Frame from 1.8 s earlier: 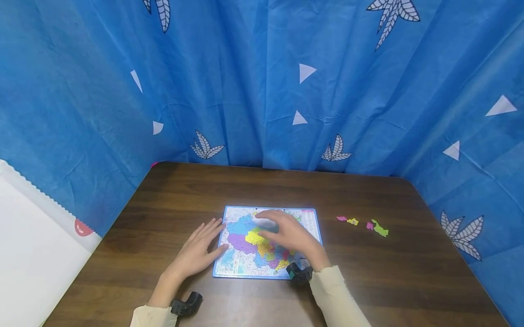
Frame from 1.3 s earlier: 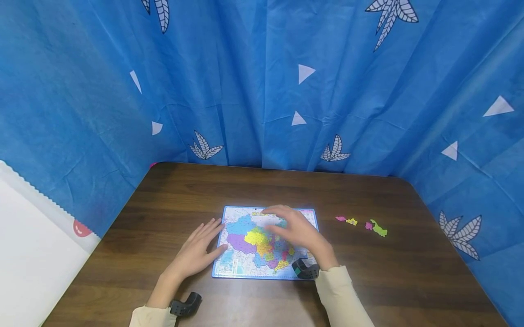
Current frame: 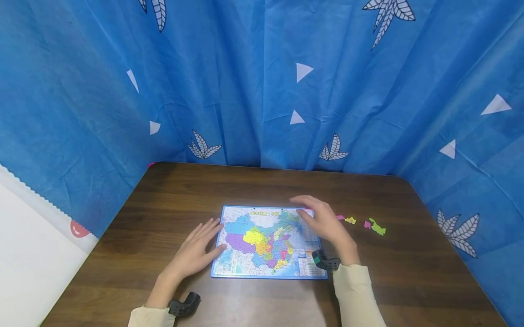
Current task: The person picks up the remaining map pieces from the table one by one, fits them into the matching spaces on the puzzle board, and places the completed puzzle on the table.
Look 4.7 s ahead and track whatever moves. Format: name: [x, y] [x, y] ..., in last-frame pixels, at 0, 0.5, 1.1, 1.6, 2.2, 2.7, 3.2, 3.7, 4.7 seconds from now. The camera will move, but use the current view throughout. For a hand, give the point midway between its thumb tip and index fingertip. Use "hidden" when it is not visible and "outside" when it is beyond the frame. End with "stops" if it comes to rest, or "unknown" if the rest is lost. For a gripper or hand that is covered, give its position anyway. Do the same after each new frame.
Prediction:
right hand: [294, 208] [304, 205] [321, 201] [336, 200] [349, 202] [359, 206] [368, 210] [378, 217] [385, 223]

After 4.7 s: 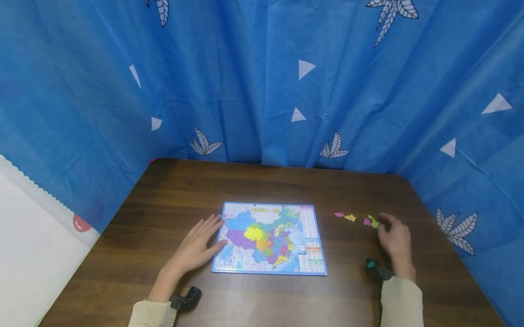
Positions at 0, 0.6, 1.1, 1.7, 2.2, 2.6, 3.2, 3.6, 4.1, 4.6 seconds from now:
green map puzzle piece: [376, 223] [376, 223] [376, 222] [372, 216] [366, 210] [362, 207] [351, 204] [341, 201] [329, 200] [318, 202]
right hand: [384, 221] [376, 221] [376, 220] [373, 214] [368, 209] [363, 206] [352, 203] [341, 200] [327, 200] [316, 202]

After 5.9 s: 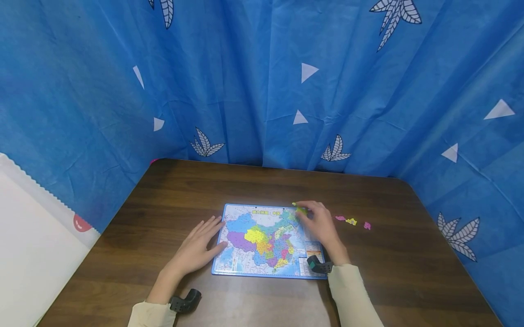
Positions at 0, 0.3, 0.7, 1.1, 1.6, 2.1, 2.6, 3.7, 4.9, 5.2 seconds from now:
right hand: [297, 210] [295, 211] [292, 212] [290, 214] [289, 215] [289, 215] [286, 219] [288, 220] [290, 223] [291, 224]

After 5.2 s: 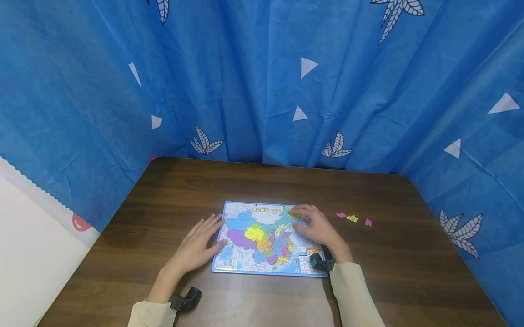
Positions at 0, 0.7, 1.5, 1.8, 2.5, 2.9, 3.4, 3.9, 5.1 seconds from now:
right hand: [291, 222] [292, 222] [295, 223] [298, 221] [309, 215] [318, 213] [328, 212] [336, 212] [336, 217]

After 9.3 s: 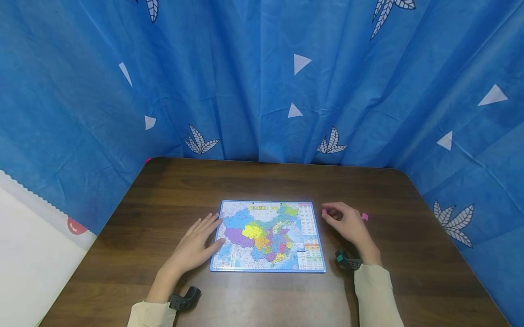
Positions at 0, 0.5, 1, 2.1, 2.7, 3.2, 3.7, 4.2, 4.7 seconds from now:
pink map puzzle piece: [324, 213] [319, 213] [316, 213] [302, 217] [295, 220] [291, 222] [286, 224] [283, 226] [279, 228]
right hand: [325, 213] [318, 214] [314, 215] [299, 220] [292, 223] [287, 225] [283, 228] [279, 229] [275, 231]

